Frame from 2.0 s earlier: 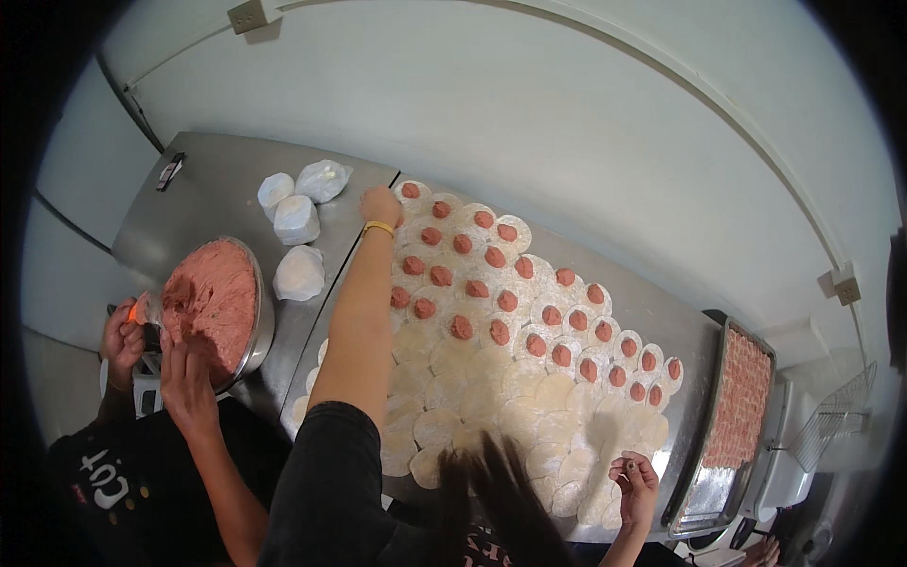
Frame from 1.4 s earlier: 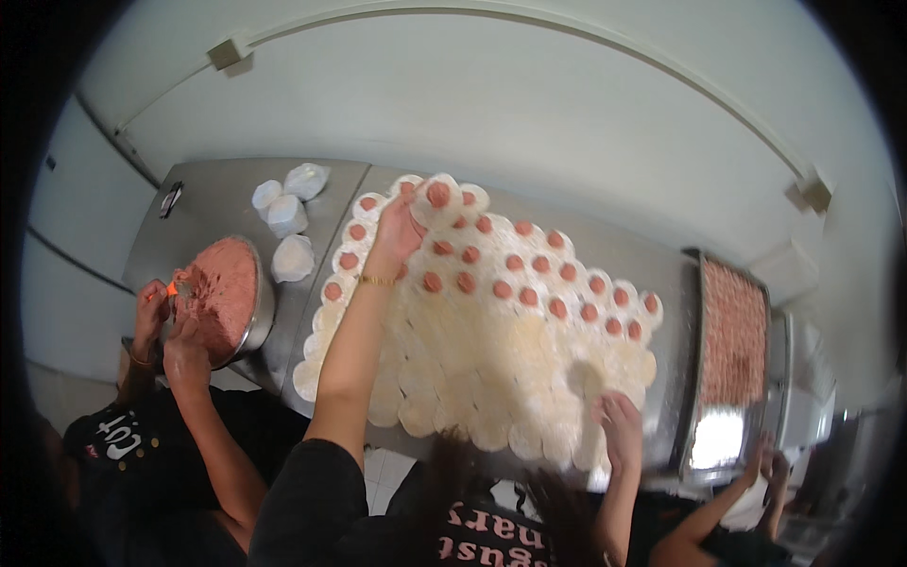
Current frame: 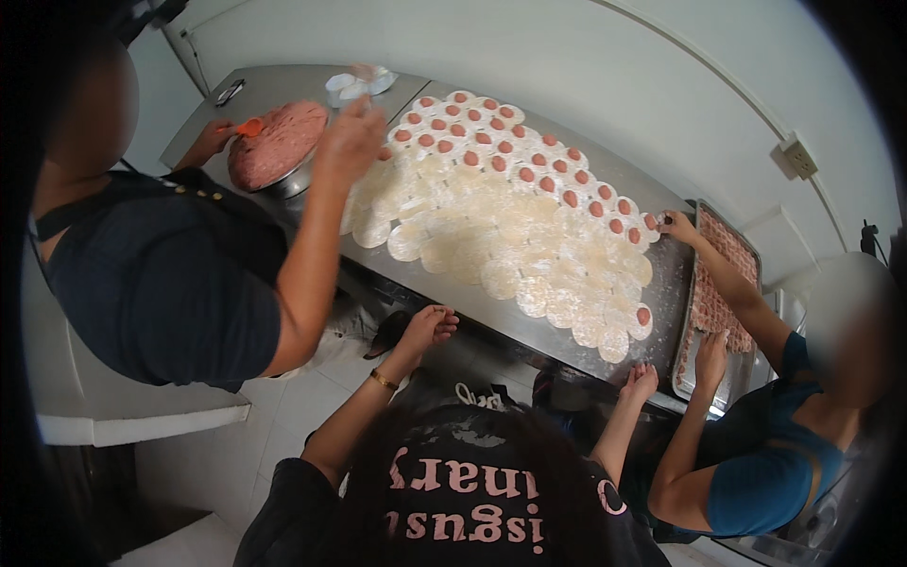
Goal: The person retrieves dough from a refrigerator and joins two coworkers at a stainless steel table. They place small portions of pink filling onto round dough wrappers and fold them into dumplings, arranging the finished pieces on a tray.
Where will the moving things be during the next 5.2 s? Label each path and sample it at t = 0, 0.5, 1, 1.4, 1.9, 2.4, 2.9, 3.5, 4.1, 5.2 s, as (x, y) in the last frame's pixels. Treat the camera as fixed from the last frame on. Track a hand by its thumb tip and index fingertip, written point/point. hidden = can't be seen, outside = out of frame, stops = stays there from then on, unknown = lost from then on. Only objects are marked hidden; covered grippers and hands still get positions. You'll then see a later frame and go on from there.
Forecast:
round wrapper with pink filling: (507, 112) (507, 112) (507, 112) (508, 124) (575, 122) (674, 293) (660, 331) stops
round wrapper with pink filling: (490, 103) (490, 103) (490, 103) (490, 103) (490, 103) (490, 103) (490, 103) (515, 113) (679, 294) hidden
left hand: (443, 310)/(453, 311) (425, 266)/(422, 257) (421, 267)/(417, 256) (417, 277)/(414, 265) (409, 273)/(404, 264) (415, 262)/(409, 248) (427, 281)/(425, 272) (425, 288)/(423, 278) (425, 265)/(420, 253) (433, 283)/(428, 272)
right hand: (650, 365)/(648, 361) (616, 294)/(620, 289) (545, 120)/(542, 113) (520, 123)/(519, 120) (586, 130)/(576, 123) (692, 298)/(684, 296) (551, 127)/(552, 128) (521, 114)/(517, 115) (685, 310)/(686, 300) (650, 282)/(656, 280)

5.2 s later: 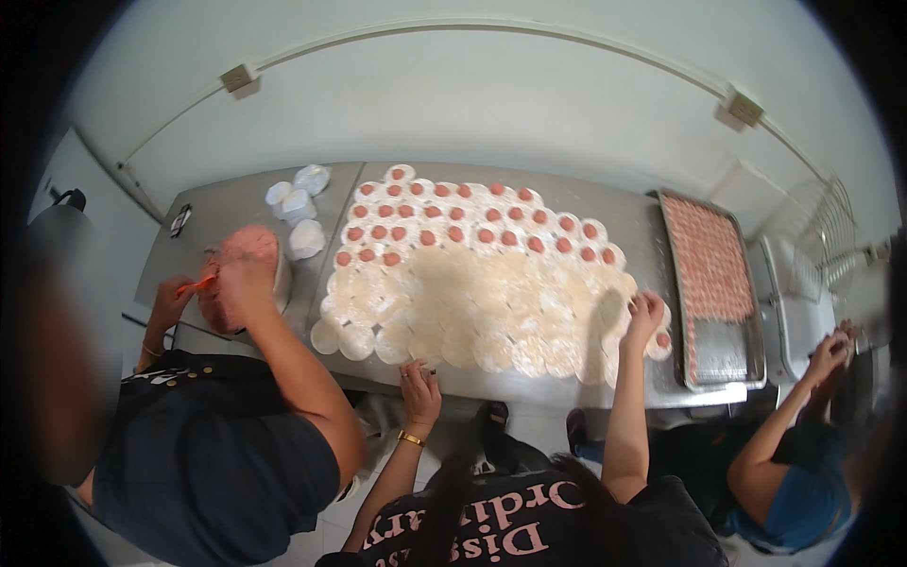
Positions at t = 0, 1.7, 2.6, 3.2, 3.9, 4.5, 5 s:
round wrapper with pink filling: (398, 173) (661, 268) (658, 281) (658, 281) (658, 281) (658, 281) hidden
round wrapper with pink filling: (526, 196) (526, 196) (534, 198) (648, 323) (651, 373) stops
left hand: (431, 372)/(423, 364) (408, 360)/(397, 353) (431, 369)/(422, 360) (426, 360)/(418, 350) (489, 408)/(490, 399) (463, 397)/(464, 390) (451, 376)/(450, 365)
right hand: (637, 297)/(642, 292) (682, 270)/(675, 270) (544, 197)/(543, 198) (658, 332)/(656, 319) (680, 385)/(673, 384) (666, 379)/(669, 377) (665, 368)/(669, 362)

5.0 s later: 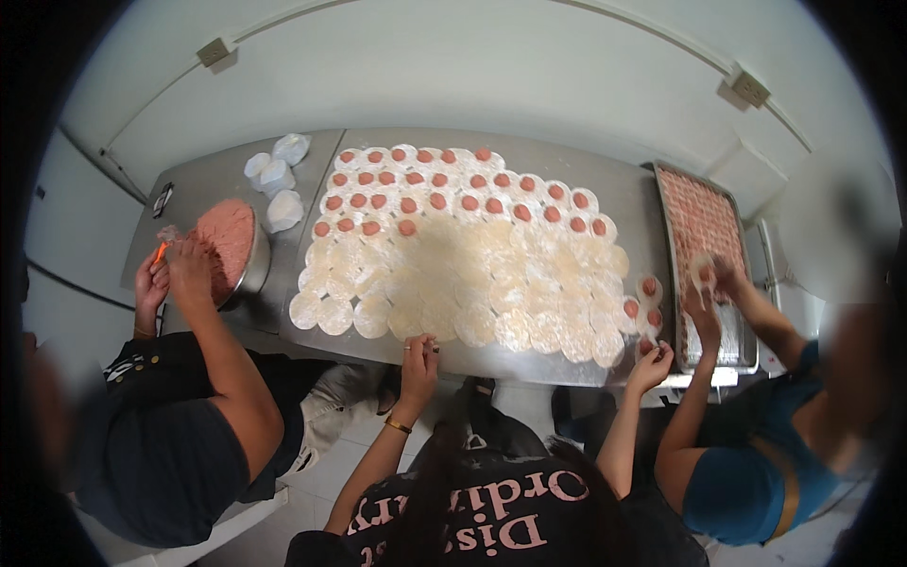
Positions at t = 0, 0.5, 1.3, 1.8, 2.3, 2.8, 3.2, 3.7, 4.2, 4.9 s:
round wrapper with pink filling: (483, 156) (483, 156) (595, 188) (647, 256) stops
round wrapper with pink filling: (448, 157) (448, 157) (448, 157) (448, 157) (448, 157) (515, 152) (647, 191) (645, 209) (643, 227) (643, 227)
round wrapper with pink filling: (425, 156) (425, 156) (425, 156) (425, 156) (425, 156) (425, 156) (425, 156) (425, 156) (425, 156) (603, 171)
left hand: (432, 349)/(431, 338) (419, 338)/(412, 326) (413, 335)/(407, 330) (415, 333)/(407, 322) (419, 337)/(414, 327) (419, 338)/(413, 326) (429, 336)/(423, 326) (446, 356)/(444, 344) (427, 344)/(420, 336) (421, 344)/(416, 336)
right hand: (655, 346)/(660, 340) (507, 167)/(511, 162) (610, 193)/(600, 183) (680, 248)/(682, 249) (475, 156)/(472, 148) (530, 155)/(522, 154) (660, 195)/(655, 190) (638, 194)/(641, 192) (450, 165)/(456, 160) (624, 181)/(616, 174)

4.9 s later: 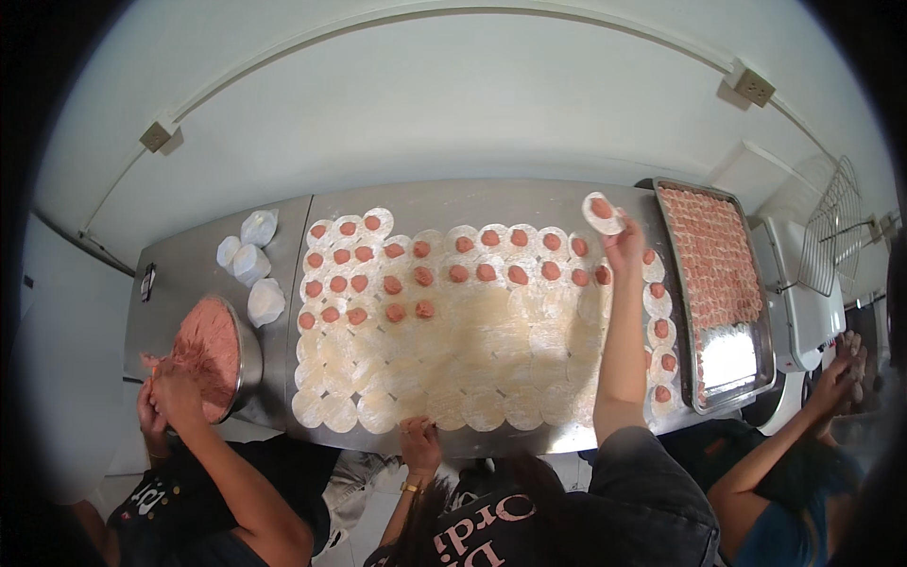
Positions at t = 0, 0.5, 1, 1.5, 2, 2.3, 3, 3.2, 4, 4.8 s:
round wrapper with pink filling: (602, 213) (629, 225) (650, 235) stops
round wrapper with pink filling: (373, 223) (373, 223) (373, 223) (504, 203) (655, 412) (626, 444) (532, 447) (535, 441) stops
left hand: (431, 424)/(424, 418) (432, 425)/(425, 417) (436, 429)/(429, 422) (424, 426)/(419, 420) (423, 420)/(412, 411) (497, 443)/(499, 429) (513, 437)/(520, 422) (511, 435)/(516, 419) (523, 439)/(519, 431) (537, 442)/(530, 428)
right hand: (624, 214)/(615, 206) (641, 212)/(643, 209) (392, 227)/(399, 218) (519, 201)/(505, 196) (667, 405)/(660, 390) (638, 430)/(631, 411) (546, 424)/(537, 418) (550, 421)/(542, 411) (543, 431)/(543, 420) (552, 432)/(547, 417)

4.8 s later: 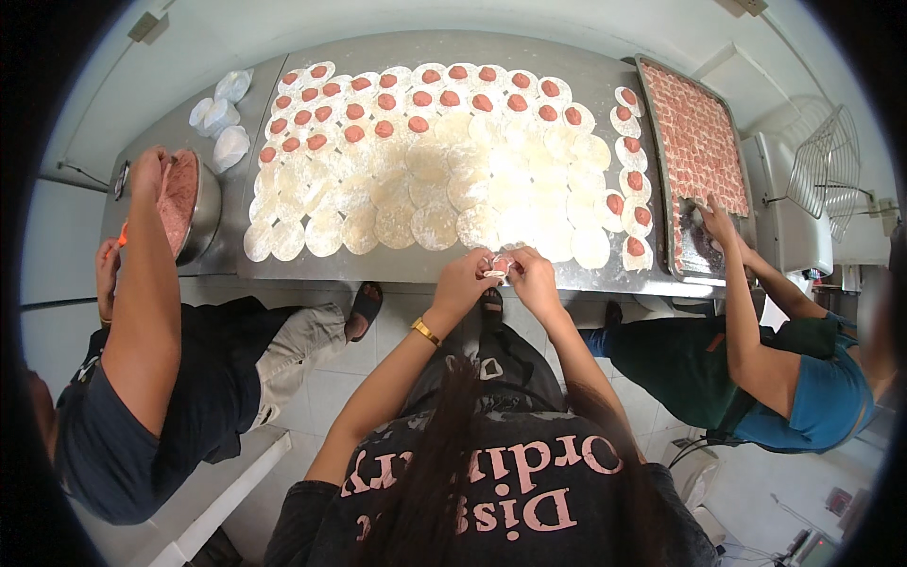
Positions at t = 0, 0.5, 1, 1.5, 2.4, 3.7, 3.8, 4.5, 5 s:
round wrapper with pink filling: (497, 265) (499, 267) (495, 265) (496, 266) (645, 250) (639, 255) stops
round wrapper with pink filling: (319, 71) (319, 71) (319, 71) (319, 71) (319, 71) (425, 117) (466, 195) (509, 267) (508, 262)
left hand: (496, 280)/(488, 263) (494, 281)/(482, 267) (492, 275)/(484, 262) (494, 269)/(484, 260) (396, 238)/(381, 226) (391, 231)/(388, 223) (429, 234)/(433, 225) (492, 264)/(495, 247) (498, 267)/(496, 253)
right hand: (513, 272)/(507, 253) (511, 268)/(500, 256) (509, 274)/(500, 255) (511, 274)/(500, 254) (642, 247)/(656, 232) (455, 110)/(435, 112) (493, 180)/(474, 178) (528, 257)/(525, 253) (521, 268)/(520, 255)

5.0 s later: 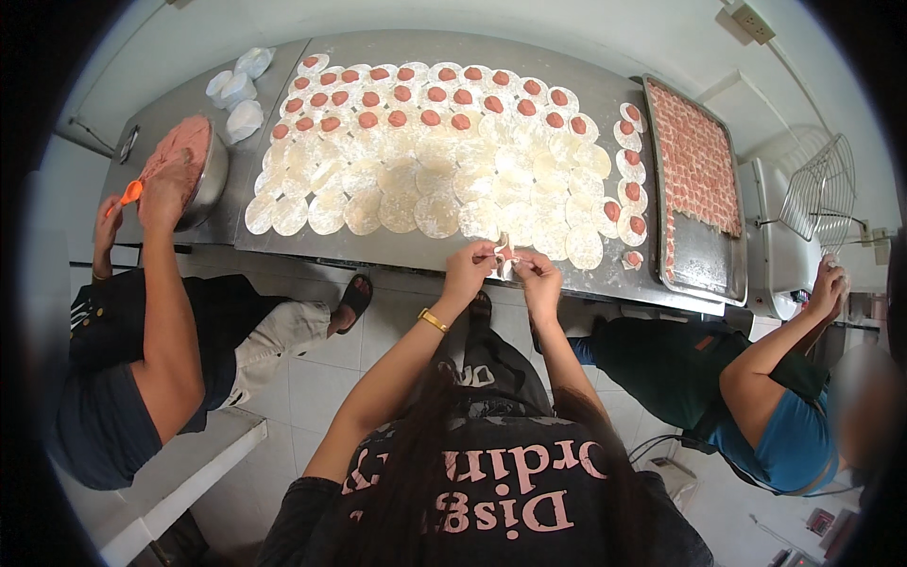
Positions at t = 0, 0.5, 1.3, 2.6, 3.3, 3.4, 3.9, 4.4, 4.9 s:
round wrapper with pink filling: (506, 255) (515, 244) (516, 259) (518, 257) (511, 260) (511, 260) (650, 283) (646, 271) hidden
left hand: (494, 262)/(494, 249) (499, 257)/(496, 245) (513, 274)/(507, 257) (511, 269)/(504, 255) (503, 270)/(500, 257) (501, 270)/(499, 256) (459, 266)/(460, 258) (400, 245)/(396, 236) (376, 234)/(370, 228)
right hand: (516, 266)/(517, 253) (524, 262)/(527, 242) (528, 272)/(522, 251) (527, 272)/(521, 251) (515, 276)/(508, 250) (513, 276)/(506, 250) (639, 288)/(646, 277) (636, 283)/(657, 268) (368, 63)/(370, 53)

